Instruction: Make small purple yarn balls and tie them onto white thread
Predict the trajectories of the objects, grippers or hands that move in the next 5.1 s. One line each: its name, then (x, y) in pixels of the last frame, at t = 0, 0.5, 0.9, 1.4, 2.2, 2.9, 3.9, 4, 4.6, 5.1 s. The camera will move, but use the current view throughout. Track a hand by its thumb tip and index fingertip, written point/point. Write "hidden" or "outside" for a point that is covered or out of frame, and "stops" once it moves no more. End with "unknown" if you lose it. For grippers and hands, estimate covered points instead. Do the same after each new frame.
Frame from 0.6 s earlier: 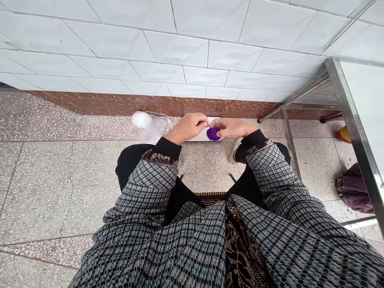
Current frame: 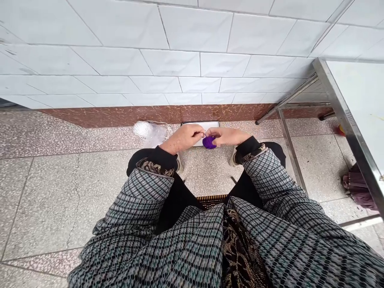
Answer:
large purple yarn ball: (209, 142) (212, 133) (217, 119) (212, 135) (211, 125) (216, 112) (216, 115) (216, 115) (212, 126) (210, 136)
left hand: (202, 134)/(201, 139) (206, 138)/(205, 143) (205, 135)/(202, 140) (206, 137)/(205, 142) (210, 143)/(206, 147) (210, 142)/(207, 147) (206, 135)/(208, 139) (208, 137)/(209, 142) (201, 130)/(201, 134) (205, 133)/(205, 138)
right hand: (212, 144)/(207, 137) (211, 137)/(208, 131) (214, 121)/(212, 115) (212, 141)/(209, 134) (209, 127)/(211, 122) (212, 114)/(216, 111) (214, 115)/(214, 112) (213, 115)/(213, 112) (212, 128)/(207, 123) (210, 140)/(207, 133)

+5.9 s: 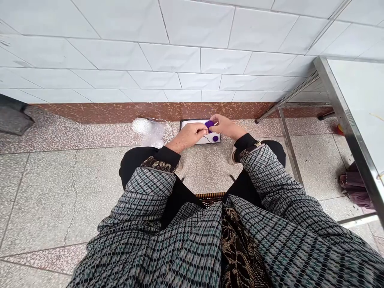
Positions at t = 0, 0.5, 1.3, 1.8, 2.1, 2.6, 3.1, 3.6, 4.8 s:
large purple yarn ball: (210, 126) (210, 114) (212, 113) (209, 120) (211, 117) (208, 123) (207, 137) (211, 119) (213, 121)
left hand: (205, 132)/(205, 136) (206, 137)/(205, 141) (209, 138)/(207, 142) (199, 126)/(198, 130) (207, 136)/(206, 141) (200, 125)/(199, 130) (201, 129)/(201, 133) (209, 139)/(208, 144) (201, 127)/(201, 131)
right hand: (209, 130)/(210, 123) (207, 117)/(210, 111) (211, 115)/(214, 109) (209, 125)/(207, 117) (210, 120)/(213, 113) (209, 127)/(208, 119) (211, 141)/(206, 134) (210, 122)/(210, 116) (213, 126)/(210, 117)

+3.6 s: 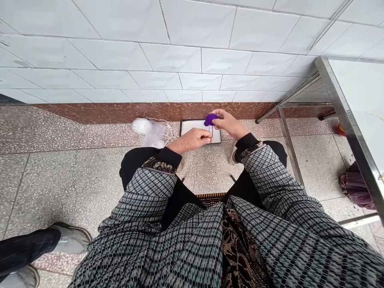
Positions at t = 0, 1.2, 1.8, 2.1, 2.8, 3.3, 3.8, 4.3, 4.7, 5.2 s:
large purple yarn ball: (211, 119) (214, 121) (212, 131) (218, 109) (207, 134) (211, 127) (205, 128) (207, 136) (214, 115) (216, 111)
left hand: (209, 140)/(209, 144) (201, 127)/(202, 131) (206, 137)/(206, 141) (204, 131)/(204, 135) (200, 129)/(200, 133) (205, 136)/(205, 140) (198, 125)/(199, 129) (200, 127)/(201, 131) (206, 137)/(207, 141) (202, 130)/(202, 134)
right hand: (210, 123)/(211, 116) (214, 126)/(211, 117) (212, 134)/(211, 128) (217, 113)/(218, 108) (210, 139)/(207, 130) (209, 133)/(209, 125) (204, 132)/(205, 124) (208, 141)/(208, 132) (208, 118)/(217, 114) (213, 112)/(217, 109)

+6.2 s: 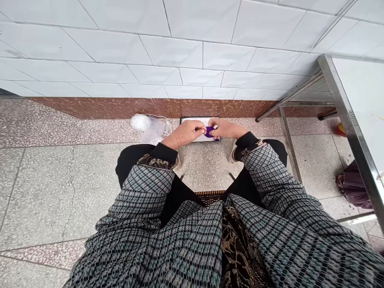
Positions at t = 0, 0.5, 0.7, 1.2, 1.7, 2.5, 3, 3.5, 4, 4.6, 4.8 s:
large purple yarn ball: (209, 131) (218, 104) (211, 122) (216, 110) (211, 121) (213, 117) (215, 114) (209, 137) (211, 119) (213, 111) (211, 122)
right hand: (208, 135)/(210, 127) (212, 104)/(213, 102) (206, 125)/(210, 119) (210, 110)/(216, 107) (210, 125)/(210, 116) (209, 118)/(215, 113) (212, 118)/(212, 112) (212, 141)/(208, 132) (209, 123)/(214, 117) (209, 112)/(217, 108) (209, 126)/(213, 118)

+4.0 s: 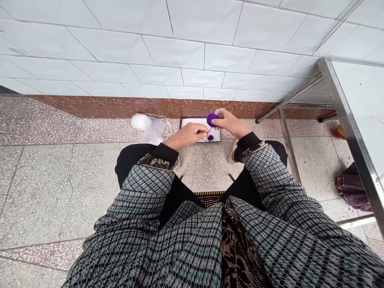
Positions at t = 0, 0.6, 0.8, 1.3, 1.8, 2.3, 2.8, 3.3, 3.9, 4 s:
large purple yarn ball: (212, 120) (214, 112) (211, 123) (209, 121) (209, 130) (217, 108) (209, 126) (212, 124) (212, 118) (210, 136)
left hand: (206, 135)/(206, 139) (206, 134)/(206, 139) (206, 135)/(206, 139) (203, 129)/(203, 133) (204, 129)/(204, 133) (207, 135)/(206, 140) (199, 123)/(200, 127) (206, 136)/(207, 141) (207, 137)/(207, 141) (204, 131)/(204, 136)
right hand: (209, 124)/(214, 118) (210, 113)/(218, 109) (209, 127)/(213, 119) (210, 126)/(209, 115) (210, 136)/(208, 126) (212, 108)/(218, 107) (210, 132)/(208, 120) (210, 129)/(213, 119) (210, 121)/(213, 113) (213, 140)/(208, 132)

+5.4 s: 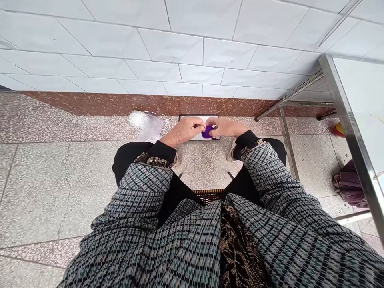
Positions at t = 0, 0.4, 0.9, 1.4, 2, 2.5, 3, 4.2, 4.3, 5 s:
large purple yarn ball: (207, 132) (217, 103) (209, 124) (207, 135) (210, 121) (216, 107) (207, 135) (210, 118) (208, 132) (208, 123)
right hand: (208, 136)/(206, 127) (213, 104)/(219, 101) (208, 126)/(208, 118) (210, 139)/(207, 130) (207, 124)/(208, 116) (212, 106)/(215, 104) (208, 139)/(205, 129) (207, 122)/(211, 115) (209, 139)/(207, 130) (208, 128)/(209, 119)

